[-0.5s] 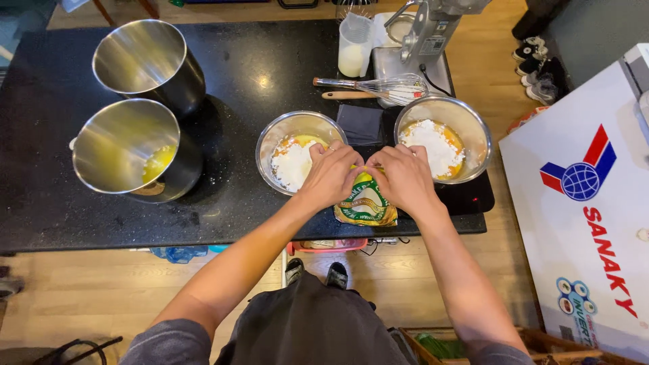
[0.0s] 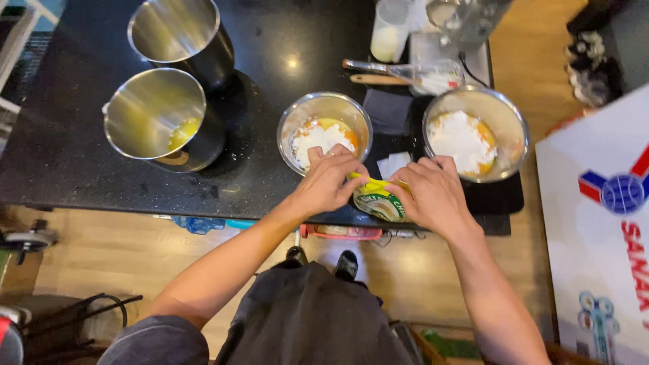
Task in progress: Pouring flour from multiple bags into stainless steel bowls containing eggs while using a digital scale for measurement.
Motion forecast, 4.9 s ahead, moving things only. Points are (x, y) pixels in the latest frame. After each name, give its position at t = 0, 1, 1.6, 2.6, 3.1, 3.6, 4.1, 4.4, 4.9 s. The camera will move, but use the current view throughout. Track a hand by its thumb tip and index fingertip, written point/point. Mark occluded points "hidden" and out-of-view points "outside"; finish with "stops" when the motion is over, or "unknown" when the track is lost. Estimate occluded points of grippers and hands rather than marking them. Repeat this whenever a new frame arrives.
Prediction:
yellow and green flour bag: (378, 200) (304, 274) (319, 234) (329, 203) (325, 210) (327, 218) stops
white and green flour bag: hidden hidden (320, 167) (320, 167) (320, 167) (314, 160) (316, 170) (317, 187) (300, 190)
left hand: (362, 184)/(361, 180) (300, 261)/(300, 257) (292, 199)/(291, 193) (291, 206)/(280, 207) (325, 184)/(324, 184) (326, 178)/(321, 174) (315, 175)/(313, 171) (304, 176)/(303, 172) (283, 179)/(284, 174)
right hand: (389, 189)/(397, 185) (309, 288)/(313, 287) (320, 236)/(320, 236) (317, 208)/(325, 208) (320, 211)/(326, 209) (320, 225)/(324, 227) (324, 229)/(326, 231) (314, 229)/(316, 230) (320, 228)/(321, 225)

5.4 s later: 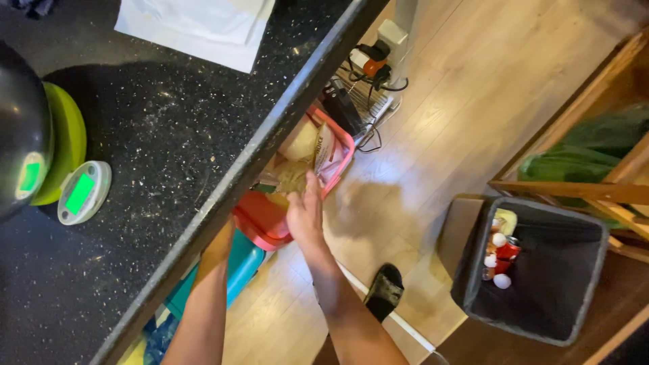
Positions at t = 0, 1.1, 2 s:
white and green flour bag: (276, 180) (298, 172) (308, 170)
left hand: (229, 202)/(225, 195) (274, 180)/(284, 186) (299, 184)/(295, 184)
right hand: (293, 192)/(299, 175) (309, 164)/(308, 164) (312, 145)/(311, 138)

